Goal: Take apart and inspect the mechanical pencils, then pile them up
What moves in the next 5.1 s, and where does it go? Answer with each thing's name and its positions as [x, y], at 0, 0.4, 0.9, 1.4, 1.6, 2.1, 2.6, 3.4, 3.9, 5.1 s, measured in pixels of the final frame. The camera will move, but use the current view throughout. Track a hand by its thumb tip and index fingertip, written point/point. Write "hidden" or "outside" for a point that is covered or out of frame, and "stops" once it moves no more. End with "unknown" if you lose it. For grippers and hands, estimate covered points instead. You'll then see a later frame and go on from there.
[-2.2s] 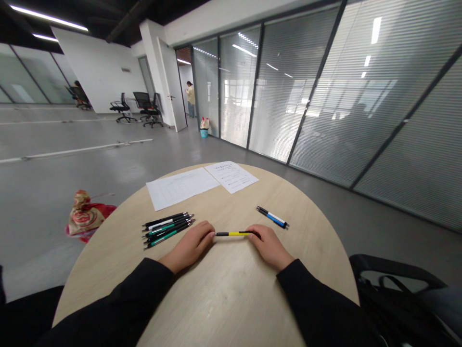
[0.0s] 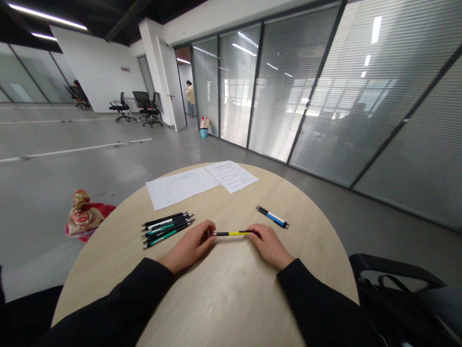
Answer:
yellow and black mechanical pencil: [234, 233] [234, 233] [234, 234] [234, 233] [234, 233] [235, 231] [238, 227] [239, 226] [236, 230] [258, 217]
left hand: [216, 237]/[214, 236] [216, 234]/[215, 238] [215, 232]/[214, 240] [215, 234]/[214, 237] [215, 234]/[216, 234] [213, 231]/[215, 230] [211, 233]/[212, 233] [212, 242]/[216, 238] [214, 232]/[215, 232] [207, 224]/[205, 230]
right hand: [249, 234]/[245, 235] [249, 234]/[245, 235] [249, 234]/[244, 235] [250, 234]/[244, 235] [250, 234]/[244, 235] [251, 233]/[245, 233] [253, 231]/[247, 231] [253, 230]/[248, 229] [251, 232]/[245, 232] [271, 217]/[268, 214]

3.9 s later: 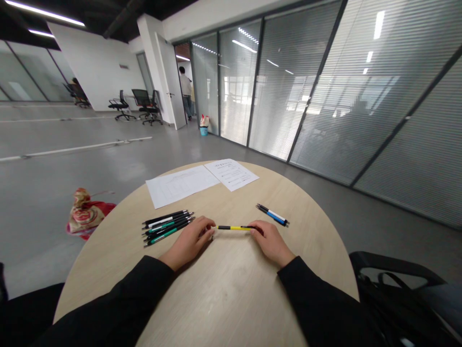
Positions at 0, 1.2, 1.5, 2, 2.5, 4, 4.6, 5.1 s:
yellow and black mechanical pencil: [236, 228] [258, 215] [246, 224] [243, 228] stops
thin dark refill tube: hidden [219, 220] [219, 219] [221, 223] [224, 227] [234, 237] stops
left hand: [214, 230]/[215, 230] [207, 222]/[205, 228] [207, 224]/[205, 228] [210, 226]/[208, 231] [211, 228]/[211, 233] stops
right hand: [251, 230]/[245, 230] [271, 215]/[268, 212] [261, 225]/[258, 223] [257, 234]/[253, 232] [257, 236]/[252, 234] [250, 240]/[248, 244] [251, 241]/[249, 245] [251, 234]/[252, 239]

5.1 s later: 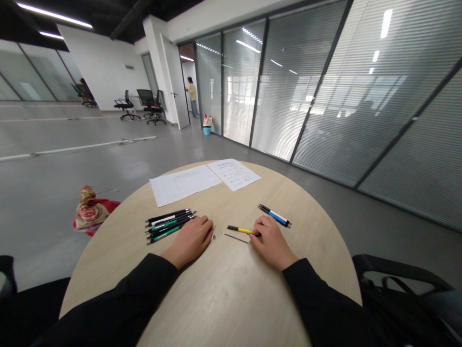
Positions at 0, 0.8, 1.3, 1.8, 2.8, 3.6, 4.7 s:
thin dark refill tube: [236, 238] [236, 238] [236, 238] [236, 238] [236, 238] [236, 238] [237, 248]
left hand: [213, 230]/[211, 235] [211, 233]/[208, 238] [210, 233]/[208, 238] [211, 232]/[208, 238] [211, 231]/[209, 237] [219, 237]/[225, 233] [226, 242]/[223, 247]
right hand: [253, 234]/[253, 239] [260, 224]/[267, 232] [258, 225]/[265, 235] [254, 227]/[262, 237] [255, 228]/[257, 234] [257, 233]/[254, 233] [258, 233]/[256, 236]

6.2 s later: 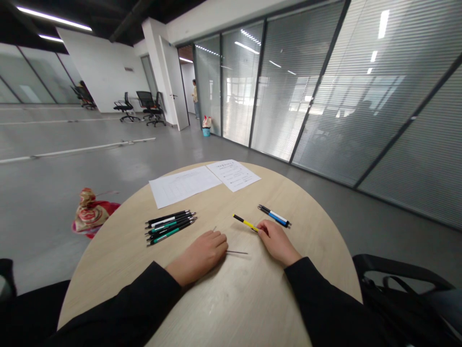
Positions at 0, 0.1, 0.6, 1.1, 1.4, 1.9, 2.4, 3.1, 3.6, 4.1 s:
yellow and black mechanical pencil: [248, 224] [248, 224] [247, 224] [247, 224] [246, 225] [240, 233] stops
thin dark refill tube: [237, 252] [234, 242] [217, 219] [218, 220] [218, 222] [220, 232] [219, 230] hidden hidden hidden
left hand: [226, 249]/[223, 256] [223, 244]/[222, 248] [205, 225]/[206, 230] [205, 226]/[207, 230] [205, 225]/[207, 229] [216, 233]/[218, 237] [215, 232]/[218, 233] [216, 233]/[216, 238] [218, 234]/[218, 240] [215, 229]/[218, 232]
right hand: [260, 230]/[258, 232] [260, 230]/[258, 231] [259, 231]/[257, 231] [260, 231]/[256, 231] [259, 231]/[256, 231] [255, 234]/[252, 236] [255, 234]/[252, 235] [253, 236]/[248, 236] stops

